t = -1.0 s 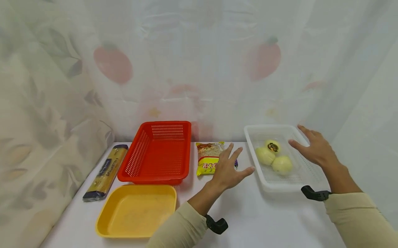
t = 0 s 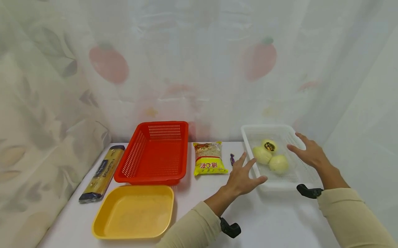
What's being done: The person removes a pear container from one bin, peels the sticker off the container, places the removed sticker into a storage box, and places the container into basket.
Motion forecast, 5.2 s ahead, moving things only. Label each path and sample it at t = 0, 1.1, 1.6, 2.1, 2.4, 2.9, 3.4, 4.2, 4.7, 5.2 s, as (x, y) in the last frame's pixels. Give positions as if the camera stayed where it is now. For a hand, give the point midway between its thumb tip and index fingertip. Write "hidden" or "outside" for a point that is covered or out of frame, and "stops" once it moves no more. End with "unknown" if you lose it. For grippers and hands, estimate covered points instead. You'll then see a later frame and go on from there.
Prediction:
clear plastic container of pears: (271, 155) (271, 155) (271, 155) (271, 155) (270, 154) (271, 152) (276, 149) (280, 139) (283, 137) (283, 137)
round black and yellow sticker: (269, 147) (269, 147) (269, 147) (269, 147) (268, 146) (269, 145) (274, 140) (280, 130) (282, 127) (281, 126)
left hand: (258, 168) (265, 174) (265, 177) (265, 177) (265, 177) (265, 178) (265, 178) (265, 178) (264, 177) (261, 157)
right hand: (290, 140) (286, 148) (285, 153) (283, 159) (281, 158) (285, 155) (292, 152) (298, 144) (297, 140) (298, 140)

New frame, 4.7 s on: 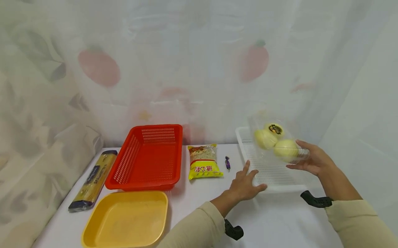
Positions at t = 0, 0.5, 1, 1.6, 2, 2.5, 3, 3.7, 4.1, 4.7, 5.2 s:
clear plastic container of pears: (277, 139) (276, 139) (270, 139) (257, 142) (248, 145) (239, 151) (230, 160) (222, 174) (220, 182) (217, 192) (215, 198)
round black and yellow sticker: (275, 129) (274, 128) (269, 128) (256, 131) (247, 135) (238, 140) (229, 148) (220, 165) (218, 173) (216, 184) (213, 190)
left hand: (259, 179) (255, 159) (245, 141) (243, 146) (233, 151) (223, 157) (213, 164) (202, 180) (200, 189) (198, 200) (195, 208)
right hand: (291, 142) (292, 142) (287, 142) (274, 146) (263, 154) (257, 161) (251, 172) (240, 186) (238, 195) (236, 205) (233, 211)

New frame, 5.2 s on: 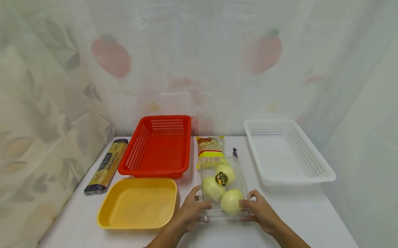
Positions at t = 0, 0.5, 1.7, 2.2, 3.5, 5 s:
right hand: (240, 201) (238, 202) (242, 194) (240, 182) (216, 169) (211, 178)

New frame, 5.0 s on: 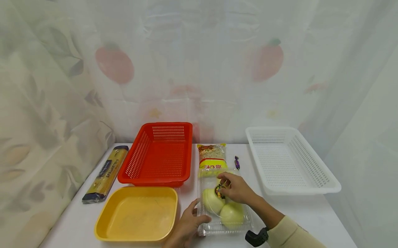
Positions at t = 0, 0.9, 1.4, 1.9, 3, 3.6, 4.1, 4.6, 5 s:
left hand: (201, 209) (201, 209) (200, 210) (201, 209) (199, 209) (193, 201) (183, 192) (173, 190) (161, 191)
right hand: (213, 186) (214, 189) (215, 186) (217, 182) (224, 185) stops

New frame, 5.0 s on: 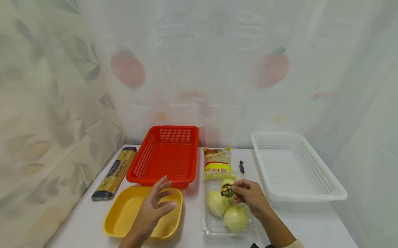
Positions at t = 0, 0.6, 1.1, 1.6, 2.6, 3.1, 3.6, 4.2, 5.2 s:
left hand: (167, 190) (152, 192) (141, 195) (132, 199) (112, 204) (108, 207) (108, 210) (114, 215) (115, 218)

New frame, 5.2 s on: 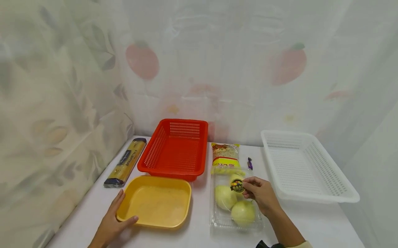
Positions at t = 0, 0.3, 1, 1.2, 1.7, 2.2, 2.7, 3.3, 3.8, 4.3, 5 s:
round black and yellow sticker: (237, 186) (236, 184) (230, 174) (226, 173) (211, 170) (193, 173) (178, 175) (165, 181) (159, 187) (155, 192) (155, 197)
right hand: (239, 185) (238, 183) (232, 173) (229, 171) (213, 169) (195, 171) (179, 173) (167, 179) (161, 186) (156, 191) (156, 195)

